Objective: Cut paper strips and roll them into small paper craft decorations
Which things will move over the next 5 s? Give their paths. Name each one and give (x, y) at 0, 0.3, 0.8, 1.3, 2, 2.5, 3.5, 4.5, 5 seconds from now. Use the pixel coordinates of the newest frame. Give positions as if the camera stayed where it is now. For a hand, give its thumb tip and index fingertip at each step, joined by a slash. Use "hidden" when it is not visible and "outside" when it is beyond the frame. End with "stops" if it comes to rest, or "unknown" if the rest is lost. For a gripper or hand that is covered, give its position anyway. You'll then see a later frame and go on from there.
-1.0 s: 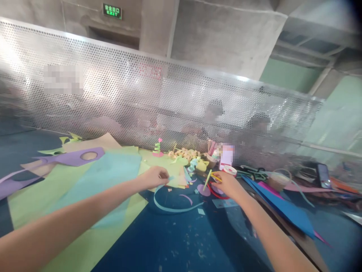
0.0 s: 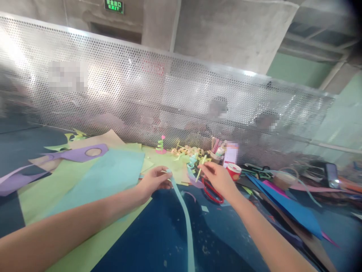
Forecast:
long light blue paper strip: (188, 219) (193, 231) (192, 228) (195, 232) (201, 234) (211, 230) (207, 231) (189, 237) (189, 237)
green stick on purple disc base: (197, 178) (182, 186) (175, 191) (176, 192) (177, 190) (177, 190) (176, 194) (174, 192) (171, 193)
left hand: (175, 173)/(170, 173) (174, 174)/(172, 177) (174, 175)/(174, 177) (174, 172)/(180, 167) (179, 180)/(183, 177) (179, 182)/(181, 178) (180, 185)/(182, 181) (179, 182)/(177, 178) (175, 177)/(177, 175)
right hand: (199, 167)/(199, 172) (185, 176)/(185, 182) (181, 182)/(181, 191) (182, 187)/(181, 186) (182, 185)/(182, 188) (183, 185)/(182, 190) (184, 184)/(182, 184) unknown

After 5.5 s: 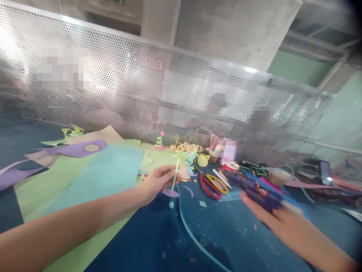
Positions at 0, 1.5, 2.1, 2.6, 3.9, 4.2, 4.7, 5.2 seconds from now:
long light blue paper strip: (188, 230) (188, 230) (188, 230) (188, 230) (208, 220) (211, 219) (209, 220) (202, 221)
dark blue glue gun: (257, 192) (214, 190) (224, 187) hidden (258, 215) stops
right hand: (243, 201)/(234, 198) (203, 196)/(200, 194) (215, 193)/(210, 192) unknown

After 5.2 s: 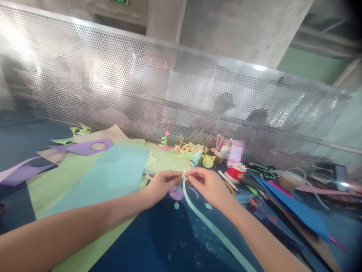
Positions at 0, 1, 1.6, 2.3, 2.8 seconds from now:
long light blue paper strip: (209, 224) (212, 227) (215, 225) (216, 225) (218, 225)
left hand: (182, 179)/(187, 174) (182, 182)/(183, 175) (181, 180)/(182, 176) (182, 180)/(182, 177) (185, 183)/(184, 183)

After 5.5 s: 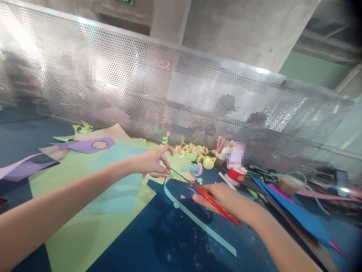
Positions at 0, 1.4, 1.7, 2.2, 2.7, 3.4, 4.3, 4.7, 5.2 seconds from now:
long light blue paper strip: (186, 211) (177, 213) (175, 212) (174, 209) (174, 209) (172, 208) (178, 209) stops
green stick on purple disc base: (165, 165) (164, 177) (168, 162) (167, 151) stops
red and yellow scissors: (206, 196) (209, 190) (208, 188) (203, 194) (202, 193) (201, 192) (200, 191) stops
left hand: (170, 174)/(174, 157) (164, 175)/(167, 175) (166, 164)/(168, 166) (165, 153)/(170, 151) (167, 155)/(171, 155) (168, 156)/(170, 157) (169, 159)/(170, 151) (169, 160)/(170, 152) (168, 161)/(168, 155)
right hand: (194, 197)/(206, 204) (201, 188)/(213, 203) (199, 180)/(208, 197) (193, 180)/(206, 204) (193, 186)/(207, 208) (193, 185)/(202, 204) (193, 186)/(201, 205) (192, 185)/(202, 203) (189, 185)/(205, 201)

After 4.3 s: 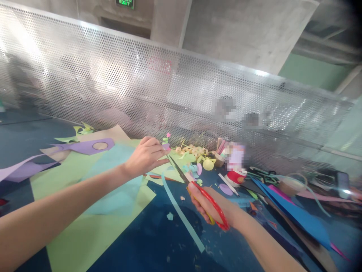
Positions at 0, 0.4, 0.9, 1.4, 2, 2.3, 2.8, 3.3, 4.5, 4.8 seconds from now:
long light blue paper strip: (178, 210) (178, 209) (178, 209) (178, 203) (181, 205) (180, 205) (203, 206) (203, 209) (179, 230) (179, 228)
green stick on purple disc base: (167, 152) (168, 153) (167, 154) (173, 162) (179, 172) (183, 172) (187, 167) (178, 188) (174, 171) (174, 175)
red and yellow scissors: (199, 193) (199, 192) (199, 191) hidden hidden hidden hidden hidden (218, 190) (218, 190)
left hand: (169, 161)/(170, 152) (169, 161)/(169, 153) (168, 162)/(168, 157) (174, 167)/(169, 165) (184, 174)/(177, 174) (189, 178)/(187, 171) (188, 169)/(192, 165) (187, 177)/(194, 171) (176, 164)/(176, 163) (178, 169)/(177, 166)

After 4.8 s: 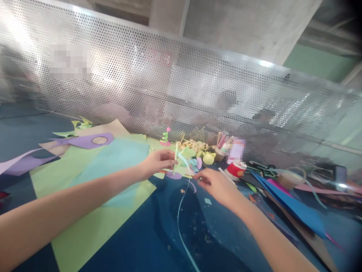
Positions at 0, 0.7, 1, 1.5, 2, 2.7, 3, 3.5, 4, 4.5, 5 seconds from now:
long light blue paper strip: (179, 219) (208, 213) (208, 212) (207, 212) (207, 208) (184, 175) (186, 179) (203, 198) (202, 196) (204, 201) (200, 212)
green stick on purple disc base: (174, 168) (175, 185) (174, 185) (173, 185) (174, 184) (171, 183) (171, 184) (175, 183) (174, 183) (175, 180) (176, 169)
blue spiral paper tree: (195, 162) (195, 162) (195, 162) (193, 161) (197, 146) (171, 139) (173, 137) (174, 142) stops
left hand: (178, 162)/(177, 160) (179, 178)/(178, 178) (178, 178)/(177, 177) (177, 179)/(177, 178) (177, 178)/(177, 178) (173, 179)/(175, 175) (173, 179)/(174, 176) (178, 176)/(178, 175) (177, 176)/(178, 174) (178, 173)/(178, 179) (175, 171)/(177, 169)
right hand: (200, 184)/(194, 182) (198, 177)/(194, 176) (215, 156)/(212, 156) (198, 163)/(193, 158) (195, 151)/(194, 149) (170, 141)/(171, 139) (173, 138)/(175, 136) (178, 140)/(179, 138) (171, 144)/(172, 143) (192, 161)/(189, 155) (192, 175)/(182, 178)

